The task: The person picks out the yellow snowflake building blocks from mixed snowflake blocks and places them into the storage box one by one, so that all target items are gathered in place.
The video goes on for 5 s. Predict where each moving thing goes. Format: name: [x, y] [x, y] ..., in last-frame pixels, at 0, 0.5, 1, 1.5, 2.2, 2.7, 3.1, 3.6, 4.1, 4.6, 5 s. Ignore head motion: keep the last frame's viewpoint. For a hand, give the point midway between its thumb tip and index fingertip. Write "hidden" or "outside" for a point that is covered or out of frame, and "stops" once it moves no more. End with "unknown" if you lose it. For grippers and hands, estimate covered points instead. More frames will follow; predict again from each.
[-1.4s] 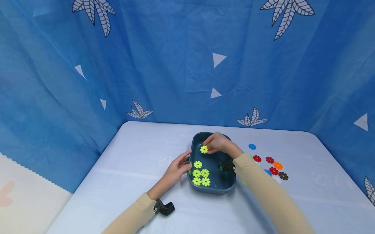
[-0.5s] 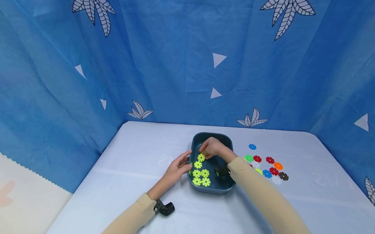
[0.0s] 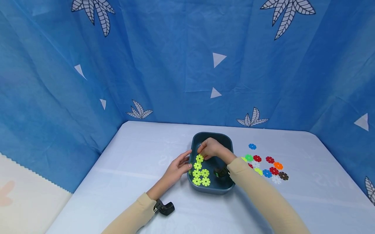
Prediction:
right hand: [199, 154] [201, 152] [201, 152] [206, 146] [235, 136] [242, 153] [243, 158] [243, 162] [243, 163] [242, 162] [241, 160]

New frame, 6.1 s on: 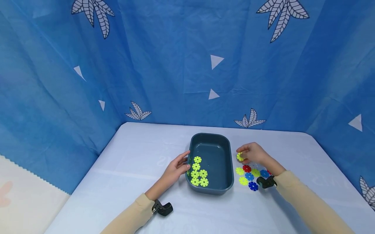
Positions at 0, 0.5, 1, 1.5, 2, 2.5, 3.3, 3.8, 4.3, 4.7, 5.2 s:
yellow snowflake block: [240, 157] [240, 151] [234, 143] [215, 144] [206, 152] [205, 157] [204, 162] [205, 163] [205, 165] stops
right hand: [239, 156] [239, 150] [234, 140] [215, 142] [206, 150] [205, 155] [204, 160] stops

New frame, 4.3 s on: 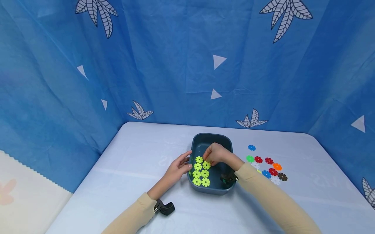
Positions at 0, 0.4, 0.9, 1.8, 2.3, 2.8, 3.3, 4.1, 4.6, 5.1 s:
right hand: [204, 162] [204, 163] [204, 162] [213, 150] [240, 147] [254, 162] [257, 170] [257, 179] stops

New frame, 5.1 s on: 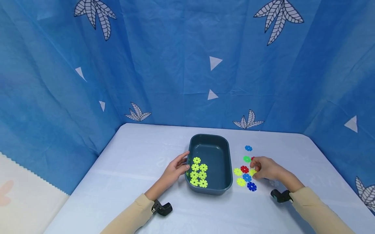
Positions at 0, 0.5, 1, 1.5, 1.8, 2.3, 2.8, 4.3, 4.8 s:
yellow snowflake block: [253, 172] [252, 172] [253, 172] [255, 167] [255, 165] [255, 160] [250, 155] [212, 148] [205, 154]
right hand: [254, 176] [253, 176] [254, 177] [254, 167] [254, 165] [254, 161] [250, 154] [214, 146] [206, 153]

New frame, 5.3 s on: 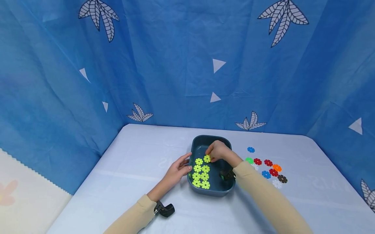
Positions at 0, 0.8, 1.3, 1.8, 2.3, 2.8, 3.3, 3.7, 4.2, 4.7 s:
right hand: [208, 157] [207, 156] [208, 155] [208, 158] [207, 156] [215, 147] [240, 152] [245, 161] [241, 166] [238, 174]

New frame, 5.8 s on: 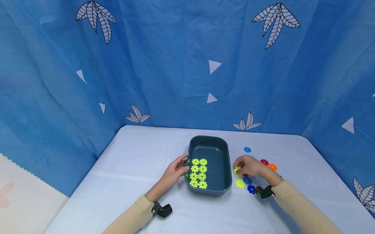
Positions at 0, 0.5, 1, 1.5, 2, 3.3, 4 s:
yellow snowflake block: [237, 170] [239, 165] [239, 163] [238, 158] [235, 147] [202, 147] [199, 151]
right hand: [237, 174] [238, 166] [239, 163] [237, 157] [235, 144] [203, 145] [200, 150]

